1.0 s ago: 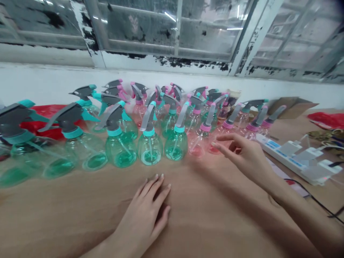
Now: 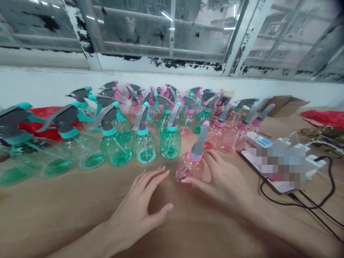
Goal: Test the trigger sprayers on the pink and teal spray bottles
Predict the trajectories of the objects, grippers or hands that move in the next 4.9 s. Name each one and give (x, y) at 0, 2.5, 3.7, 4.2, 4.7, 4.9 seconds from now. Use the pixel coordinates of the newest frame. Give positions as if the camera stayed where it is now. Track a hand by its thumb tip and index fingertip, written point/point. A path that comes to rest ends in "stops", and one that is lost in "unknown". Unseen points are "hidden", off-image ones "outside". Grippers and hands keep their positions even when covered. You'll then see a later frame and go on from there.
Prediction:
pink spray bottle with grey trigger head: (195, 161) (167, 167) (165, 168) (164, 168) (165, 170) (164, 171)
left hand: (166, 201)/(169, 174) (174, 165)/(183, 147) (167, 171)/(179, 161) (170, 168)/(179, 155) (173, 172)/(184, 155) (169, 174)/(181, 159)
right hand: (185, 177)/(196, 158) (194, 175)/(187, 165) (195, 174)/(189, 168) stops

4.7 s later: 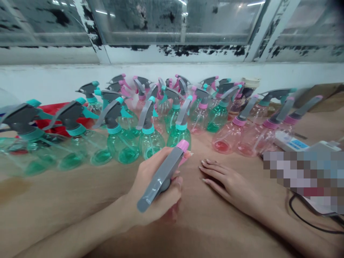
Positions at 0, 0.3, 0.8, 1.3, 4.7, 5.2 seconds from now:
pink spray bottle with grey trigger head: (168, 185) (167, 186) (167, 185) (167, 184) (165, 186) (169, 196)
right hand: (207, 180)/(199, 169) (207, 180)/(198, 169) (207, 181)/(199, 169) (207, 181)/(199, 169) (203, 188)/(197, 168) (156, 244)/(160, 193)

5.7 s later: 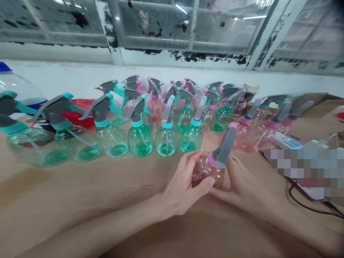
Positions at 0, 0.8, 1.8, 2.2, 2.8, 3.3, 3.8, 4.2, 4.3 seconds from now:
pink spray bottle with grey trigger head: (213, 163) (223, 133) (217, 128) stops
pink spray bottle with grey trigger head: (242, 127) (242, 127) (242, 127) (242, 127) (249, 141) (211, 166) (185, 169) stops
left hand: (214, 178)/(206, 152) (198, 185)/(203, 173) (196, 182)/(203, 170) (197, 182)/(203, 170) (196, 183)/(203, 171) (212, 180)/(206, 147) (193, 159)/(199, 148) (189, 163)/(201, 155) (189, 164)/(197, 158)
right hand: (207, 182)/(209, 159) (216, 146)/(222, 133) (231, 137)/(234, 127) (237, 128)/(247, 115) (242, 148)/(250, 140) (203, 181)/(209, 164) (167, 201)/(176, 168) (194, 191)/(193, 164) (196, 187)/(194, 164)

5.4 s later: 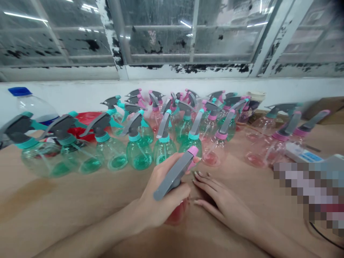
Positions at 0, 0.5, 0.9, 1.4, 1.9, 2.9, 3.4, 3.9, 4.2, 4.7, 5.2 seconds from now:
left hand: (182, 186)/(196, 172) (182, 187)/(194, 174) (183, 185)/(190, 176) (185, 184)/(194, 169) (183, 186)/(191, 179) (184, 187)/(196, 170) (183, 185)/(199, 167) (184, 182)/(194, 168) (184, 184)/(196, 173) (183, 185)/(199, 164) (185, 181)/(190, 164)

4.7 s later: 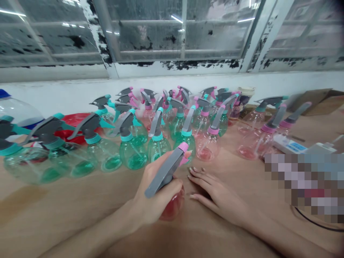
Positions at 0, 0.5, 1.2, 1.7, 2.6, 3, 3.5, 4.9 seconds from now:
pink spray bottle with grey trigger head: (170, 186) (170, 185) (170, 185) (170, 181) (197, 189) (252, 160) (239, 139) (234, 132)
left hand: (176, 181)/(190, 160) (178, 178)/(182, 161) (176, 178)/(184, 168) (178, 173)/(184, 157) (210, 186)/(197, 148) (199, 192)/(205, 177) (194, 185)/(199, 174) (236, 176)/(243, 162)
right hand: (193, 197)/(187, 178) (193, 197)/(187, 178) (193, 198)/(187, 178) (192, 197)/(187, 178) (185, 226)/(186, 193) (241, 176)/(252, 160) (231, 148)/(244, 139) (262, 128)/(265, 122)

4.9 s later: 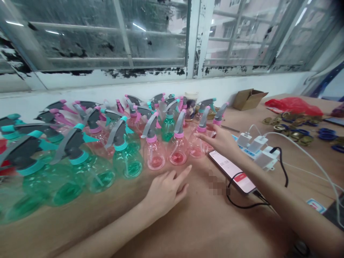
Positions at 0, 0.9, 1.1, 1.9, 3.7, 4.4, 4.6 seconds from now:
pink spray bottle with grey trigger head: (200, 134) (200, 134) (203, 141) (145, 208) (79, 237) (75, 235) (82, 233)
left hand: (183, 184)/(188, 168) (185, 184)/(188, 168) (179, 200)/(185, 188) (161, 212)/(160, 174) (94, 226)/(108, 212) (90, 228)/(103, 214) (94, 222)/(106, 209)
right hand: (197, 134)/(202, 127) (195, 138)/(201, 134) (198, 142)/(204, 137) (133, 241)/(144, 198) (152, 238)/(145, 205) (156, 235)/(145, 206) (155, 234)/(146, 206)

